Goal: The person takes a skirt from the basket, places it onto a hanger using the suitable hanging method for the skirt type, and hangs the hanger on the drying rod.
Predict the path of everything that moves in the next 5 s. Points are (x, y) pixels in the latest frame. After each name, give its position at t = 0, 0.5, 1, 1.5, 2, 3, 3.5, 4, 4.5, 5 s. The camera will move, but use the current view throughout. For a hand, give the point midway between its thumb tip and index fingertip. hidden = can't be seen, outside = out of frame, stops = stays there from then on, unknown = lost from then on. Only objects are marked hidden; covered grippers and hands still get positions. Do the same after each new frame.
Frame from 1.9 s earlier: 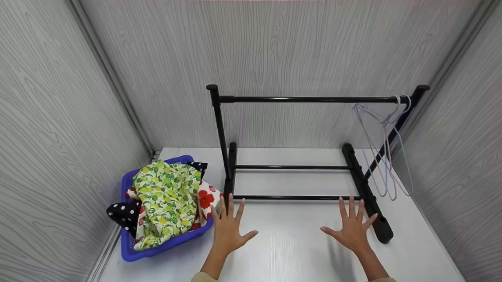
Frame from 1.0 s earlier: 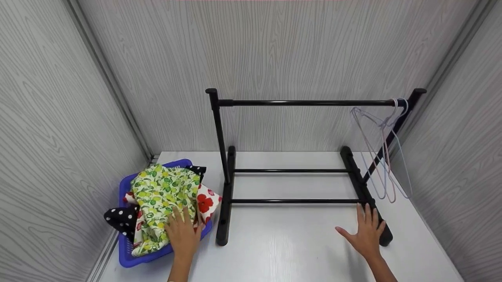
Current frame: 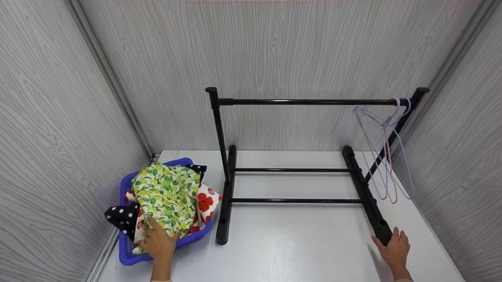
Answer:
green and yellow lemon-print skirt: (166, 201) (165, 196) (165, 193) (191, 192) (244, 202) (279, 207) (297, 208) (285, 217) (279, 220) (283, 217)
left hand: (161, 221) (163, 220) (172, 208) (189, 194) (232, 189) (272, 182) (275, 180) (262, 190) (262, 192) (258, 191)
right hand: (381, 229) (385, 232) (385, 233) (385, 232) (386, 232) (385, 234) (321, 224) (300, 209) (300, 199) (311, 190)

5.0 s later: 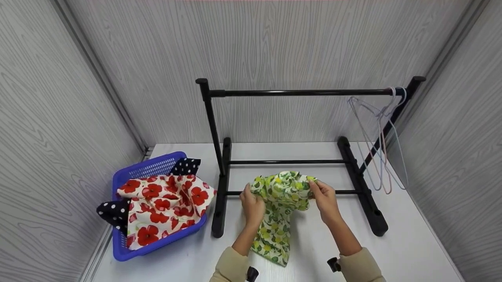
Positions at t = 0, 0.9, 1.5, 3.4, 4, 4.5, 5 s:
green and yellow lemon-print skirt: (277, 210) (277, 215) (275, 218) (291, 237) (285, 244) (275, 235) (279, 219)
left hand: (252, 184) (283, 180) (252, 191) unknown
right hand: (305, 182) (303, 180) (294, 205) (268, 220) (290, 225) (308, 226) (322, 215)

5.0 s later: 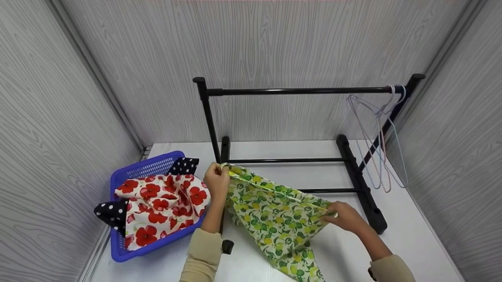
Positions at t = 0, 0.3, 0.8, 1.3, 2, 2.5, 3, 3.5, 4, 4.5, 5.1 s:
green and yellow lemon-print skirt: (278, 219) (283, 206) (285, 194) (281, 198) (275, 206) (273, 211) (275, 222) (289, 207) (297, 188) (286, 192) (271, 204)
left hand: (220, 167) (211, 164) (211, 156) (217, 159) (209, 177) (218, 169) (269, 175) (258, 193) (231, 179) (213, 160) (206, 157)
right hand: (321, 214) (334, 192) (346, 166) (337, 179) (333, 189) (324, 199) (266, 180) (285, 164) (333, 143) (352, 143) (329, 166)

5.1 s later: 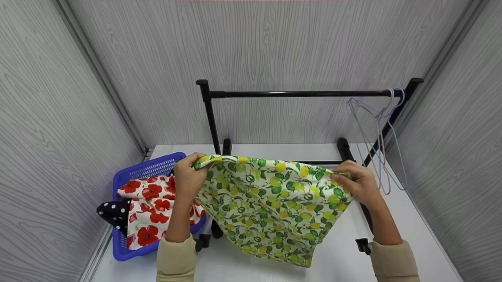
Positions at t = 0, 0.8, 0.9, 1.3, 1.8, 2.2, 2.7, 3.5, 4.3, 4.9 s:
green and yellow lemon-print skirt: (271, 205) (264, 206) (263, 206) (267, 206) (269, 209) (267, 212) (265, 213) (262, 213) stops
left hand: (207, 156) (210, 162) (212, 164) (226, 170) (222, 176) (218, 182) (247, 197) (292, 242) (293, 230) (292, 233)
right hand: (330, 170) (319, 167) (318, 166) (315, 159) (302, 165) (304, 183) (317, 212) (306, 219) (302, 220) (341, 194)

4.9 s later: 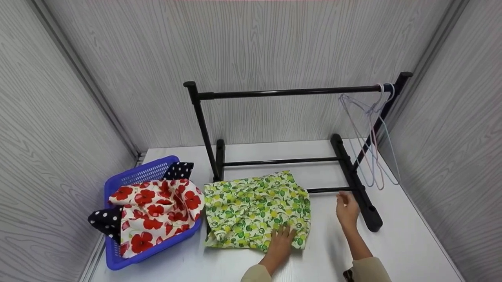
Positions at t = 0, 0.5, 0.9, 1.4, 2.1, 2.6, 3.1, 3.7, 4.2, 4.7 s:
green and yellow lemon-print skirt: (256, 212) (256, 212) (256, 212) (256, 212) (256, 212) (257, 212) (252, 209) (249, 207) (246, 206) (245, 203)
light blue wire hanger: (363, 137) (363, 137) (367, 141) (362, 133) (360, 125) (340, 141) (322, 169) (316, 185) (312, 188) (307, 191)
left hand: (289, 232) (289, 235) (289, 235) (288, 235) (287, 237) (285, 231) (276, 217) (267, 203) (262, 193) (257, 185)
right hand: (336, 191) (363, 183) (374, 180) (355, 163) (353, 151) (338, 171) (328, 194) (322, 210) (318, 215) (311, 217)

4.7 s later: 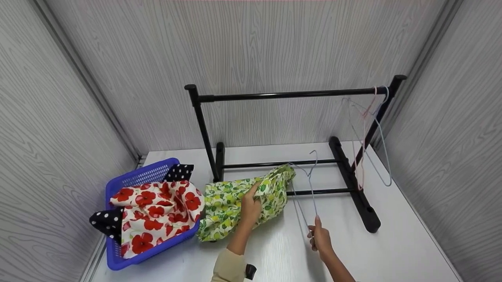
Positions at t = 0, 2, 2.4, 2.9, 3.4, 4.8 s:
green and yellow lemon-print skirt: (244, 204) (253, 212) (253, 212) (256, 216) stops
light blue wire hanger: (305, 192) (277, 188) (272, 187) (268, 188) (272, 188) (255, 192)
left hand: (256, 185) (285, 202) (278, 202) (273, 202) (276, 203) (256, 202)

